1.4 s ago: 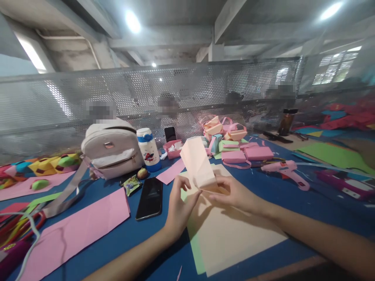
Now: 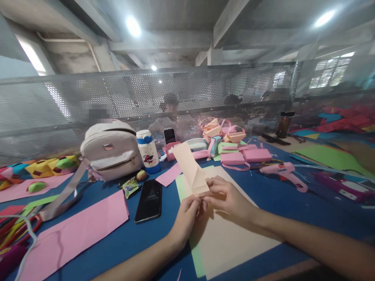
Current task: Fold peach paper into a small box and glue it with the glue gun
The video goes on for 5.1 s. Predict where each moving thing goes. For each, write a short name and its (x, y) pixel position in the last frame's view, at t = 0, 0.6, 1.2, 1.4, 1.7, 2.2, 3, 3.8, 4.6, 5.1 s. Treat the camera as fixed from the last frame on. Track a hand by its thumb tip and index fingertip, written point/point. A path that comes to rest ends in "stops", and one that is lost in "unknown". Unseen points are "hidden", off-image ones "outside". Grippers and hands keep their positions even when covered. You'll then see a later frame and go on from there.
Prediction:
creased peach paper: (193, 172) (193, 167) (196, 170) (198, 168) (200, 168) (215, 177) (204, 183) (216, 191) (213, 196) (212, 195)
left hand: (206, 195)/(205, 211) (205, 192)/(204, 203) (203, 195)/(200, 203) (201, 193)/(197, 201) (202, 194)/(197, 201) (201, 197)/(197, 201) (196, 184)/(191, 176) (197, 181)/(189, 162) (200, 186)/(197, 187) (196, 185)/(197, 186)
right hand: (203, 198)/(201, 202) (205, 194)/(198, 191) (204, 199)/(195, 195) (206, 196)/(197, 193) (206, 197)/(198, 195) (205, 202)/(199, 200) (216, 180)/(204, 173) (231, 193)/(220, 182) (220, 217)/(215, 203) (220, 216)/(214, 201)

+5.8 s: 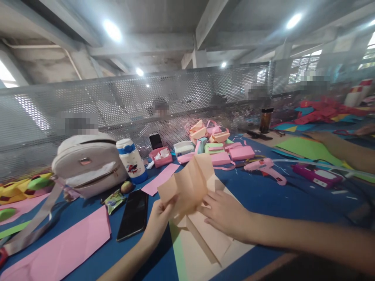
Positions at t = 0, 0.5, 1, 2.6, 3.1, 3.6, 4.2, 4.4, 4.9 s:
left hand: (180, 197)/(183, 201) (176, 198)/(181, 200) (176, 200)/(183, 195) (169, 198)/(174, 186) (191, 207)/(192, 211) (198, 210)/(197, 215) (206, 235)/(207, 219) (203, 238)/(205, 224) (189, 230)/(192, 223)
right hand: (203, 221)/(198, 209) (198, 215)/(196, 217) (206, 231)/(197, 225) unknown

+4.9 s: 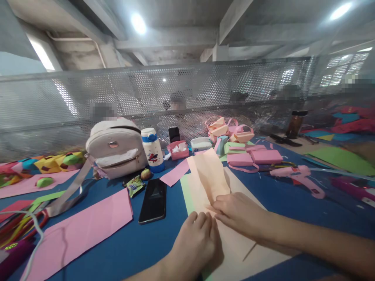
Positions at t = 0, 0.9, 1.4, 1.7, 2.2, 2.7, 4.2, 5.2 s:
creased peach paper: (215, 193) (212, 190) (215, 190) (219, 192) (219, 195) (212, 191) (205, 190) (220, 178)
left hand: (210, 226)/(213, 219) (207, 229)/(212, 218) (205, 227)/(214, 216) (208, 227)/(213, 224) (219, 247)/(225, 241) (222, 247)/(229, 239) (219, 247)/(225, 224) (222, 202)/(215, 195)
right hand: (214, 211)/(217, 214) (209, 202)/(222, 211) (214, 212)/(218, 218) (227, 223)/(217, 220) (227, 227)/(221, 225) (214, 210)/(214, 215) (216, 205)/(220, 207) (221, 201)/(227, 204)

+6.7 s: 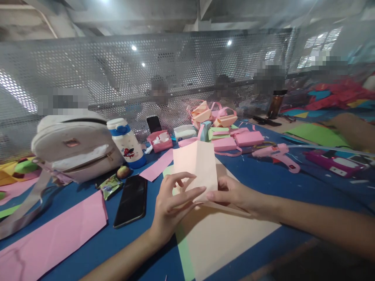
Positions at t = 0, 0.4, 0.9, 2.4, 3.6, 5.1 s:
creased peach paper: (200, 175) (214, 177) (220, 180) (221, 184) (198, 169) (181, 189)
left hand: (195, 195)/(206, 190) (201, 189)/(197, 207) (206, 196)/(199, 220) (203, 200)/(200, 223) (197, 186)/(196, 216) (202, 220)/(186, 195)
right hand: (204, 196)/(192, 193) (204, 188)/(200, 184) (202, 191)/(221, 205) (200, 195)/(213, 202) (200, 215)/(193, 200) (205, 196)/(204, 202)

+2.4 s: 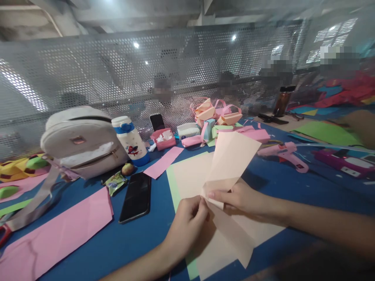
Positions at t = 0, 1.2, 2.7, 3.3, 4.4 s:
creased peach paper: (226, 183) (203, 167) (185, 187) (183, 198) (186, 167)
left hand: (207, 198)/(204, 220) (201, 184)/(201, 214) (207, 218)/(190, 193) (191, 201)/(189, 204) (195, 194)/(202, 172)
right hand: (205, 193)/(217, 200) (205, 213)/(197, 197) (209, 194)/(209, 200) (192, 202)/(193, 202) (205, 190)/(207, 194)

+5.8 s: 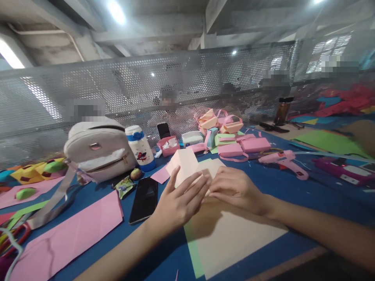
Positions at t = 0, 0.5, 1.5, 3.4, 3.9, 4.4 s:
creased peach paper: (190, 170) (189, 170) (190, 173) (217, 190) (212, 192) (211, 193)
left hand: (201, 194)/(211, 184) (205, 195)/(212, 183) (196, 192)/(194, 199) (202, 221)/(189, 224) (198, 218)/(194, 217) (199, 220)/(196, 217)
right hand: (210, 194)/(209, 196) (210, 192)/(209, 193) (209, 187)/(210, 190) (206, 219)/(194, 207) (208, 233)/(200, 220) (207, 235)/(194, 217)

